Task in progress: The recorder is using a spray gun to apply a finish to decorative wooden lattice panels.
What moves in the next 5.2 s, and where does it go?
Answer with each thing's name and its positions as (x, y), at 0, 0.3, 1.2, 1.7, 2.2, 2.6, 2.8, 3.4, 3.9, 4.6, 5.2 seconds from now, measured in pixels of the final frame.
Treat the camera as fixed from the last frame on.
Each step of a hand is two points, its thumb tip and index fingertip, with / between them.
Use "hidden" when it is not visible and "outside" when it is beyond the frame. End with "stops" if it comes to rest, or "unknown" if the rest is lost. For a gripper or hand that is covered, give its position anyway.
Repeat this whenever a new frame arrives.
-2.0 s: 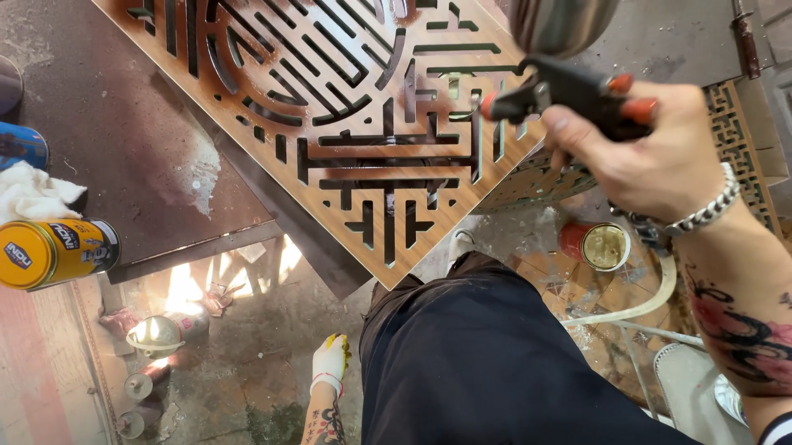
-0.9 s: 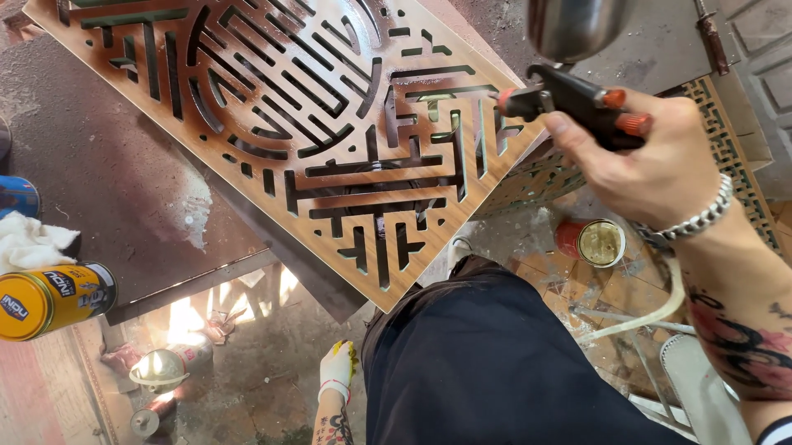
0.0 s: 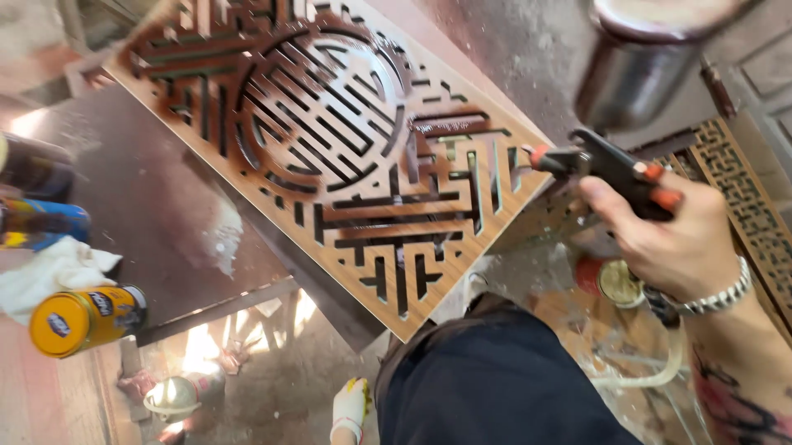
spray gun with metal cup: (609, 161) (600, 180) (579, 165) (595, 143) (580, 142) (574, 130) (601, 126) (565, 157) (520, 169) (522, 143) (522, 140)
wooden lattice panel with round motif: (322, 116) (322, 116) (328, 103) (332, 111) (335, 106) (332, 110) (332, 110) (332, 108) (329, 112) (326, 118) (322, 127)
dark rectangular turntable board: (319, 284) (319, 284) (319, 256) (314, 246) (311, 237) (311, 237) (311, 237) (317, 240) (309, 235) (309, 235) (300, 248)
right hand: (592, 195)/(597, 195) (587, 211)/(580, 197) (563, 189)/(562, 193) (576, 170)/(585, 185) (561, 162)/(568, 176) (557, 156)/(565, 165) (585, 148)/(589, 156) (551, 184)/(558, 197) (509, 197)/(512, 207) (512, 169)/(524, 178) (507, 163)/(518, 174)

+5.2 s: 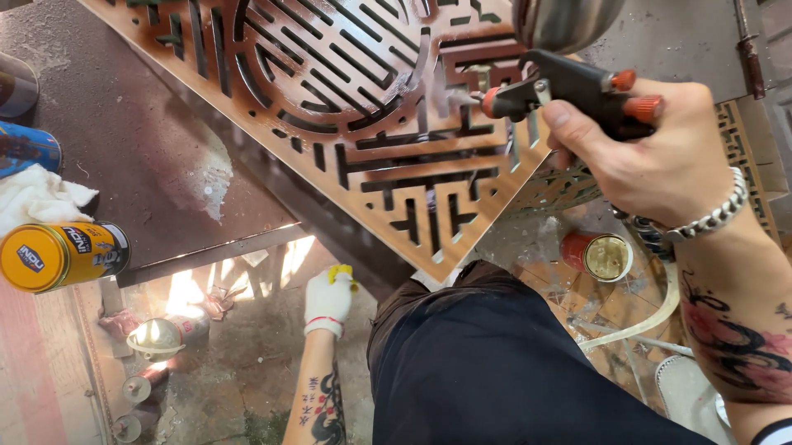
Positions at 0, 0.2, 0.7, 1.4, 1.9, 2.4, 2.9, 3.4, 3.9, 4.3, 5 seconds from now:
spray gun with metal cup: (574, 84) (566, 70) (532, 102) (577, 60) (560, 43) (532, 34) (543, 2) (525, 83) (451, 101) (454, 92) (513, 56)
wooden lattice panel with round motif: (334, 52) (327, 56) (325, 59) (329, 64) (326, 52) (326, 49) (331, 49) (319, 65) (329, 45) (337, 28) (331, 6)
dark rectangular turntable board: (295, 195) (281, 209) (271, 210) (505, 153) (489, 167) (493, 170) (508, 165) (272, 228) (279, 175) (311, 160) (313, 150)
left hand: (340, 277)/(347, 267) (317, 277)/(324, 276) (301, 276)/(309, 277) (287, 302)/(304, 300) (289, 278)/(288, 271) (288, 258)/(277, 258) (290, 280)/(264, 282) (306, 297)/(303, 295) (333, 231)/(318, 205) (369, 225)/(356, 189) (315, 216)/(306, 192)
right hand: (552, 112)/(561, 126) (544, 100)/(549, 103) (516, 132)/(522, 139) (556, 91)/(554, 95) (547, 74)/(547, 92) (522, 65)/(514, 68) (526, 38)/(523, 51) (519, 121)/(522, 126) (439, 129)/(445, 135) (440, 120)/(453, 141) (492, 88)/(508, 95)

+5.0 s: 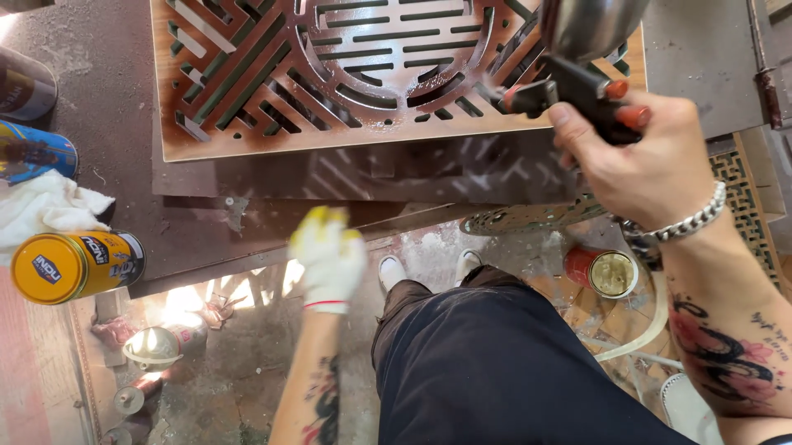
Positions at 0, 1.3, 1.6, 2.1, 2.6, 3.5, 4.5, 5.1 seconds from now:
spray gun with metal cup: (579, 89) (472, 121) (462, 106) (475, 105) (535, 87) (473, 103) (490, 99) (489, 126)
wooden lattice panel with round motif: (396, 32) (365, 21) (364, 13) (364, 13) (364, 13) (342, 15) (347, 11) (336, 23)
dark rectangular turntable board: (371, 173) (339, 190) (350, 187) (350, 187) (350, 187) (256, 216) (266, 209) (271, 214)
left hand: (346, 233)/(338, 209) (231, 227)/(202, 215) (248, 239)/(220, 229) (253, 242)/(224, 235) (260, 246)/(231, 239) (342, 292)/(331, 277) (348, 290)/(337, 275) (357, 296)/(353, 279)
right hand: (556, 119)/(570, 126) (453, 147)/(461, 160) (446, 136)/(452, 137) (456, 135)/(460, 137) (517, 115)/(522, 123) (458, 133)/(463, 124) (474, 129)/(481, 139) (472, 155)/(477, 151)

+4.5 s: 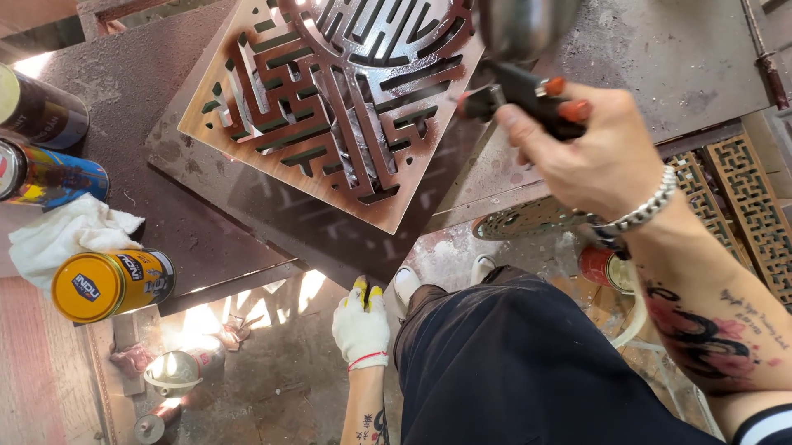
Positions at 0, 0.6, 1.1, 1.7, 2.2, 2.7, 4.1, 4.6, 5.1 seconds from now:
spray gun with metal cup: (520, 91) (519, 117) (549, 101) (529, 131) (560, 122) (546, 132) (608, 163) (616, 91) (591, 73)
wooden lattice panel with round motif: (384, 20) (373, 32) (374, 30) (370, 31) (374, 42) stops
dark rectangular turntable board: (292, 220) (297, 224) (314, 222) (317, 228) (321, 233) stops
left hand: (375, 295)/(363, 281) (385, 300)/(379, 285) (411, 301)/(411, 284) (402, 301)/(400, 284) (400, 302)/(399, 285) (405, 300)/(403, 283) (376, 278)/(383, 307) (361, 298)/(359, 298) (369, 321)/(375, 325)
right hand: (506, 120)/(512, 130) (505, 146)/(508, 143) (528, 128)/(535, 129) (516, 158)/(514, 160) (542, 146)/(547, 151) (532, 157)/(537, 159) (600, 190)/(590, 176) (609, 102)/(614, 114) (582, 88)/(587, 98)

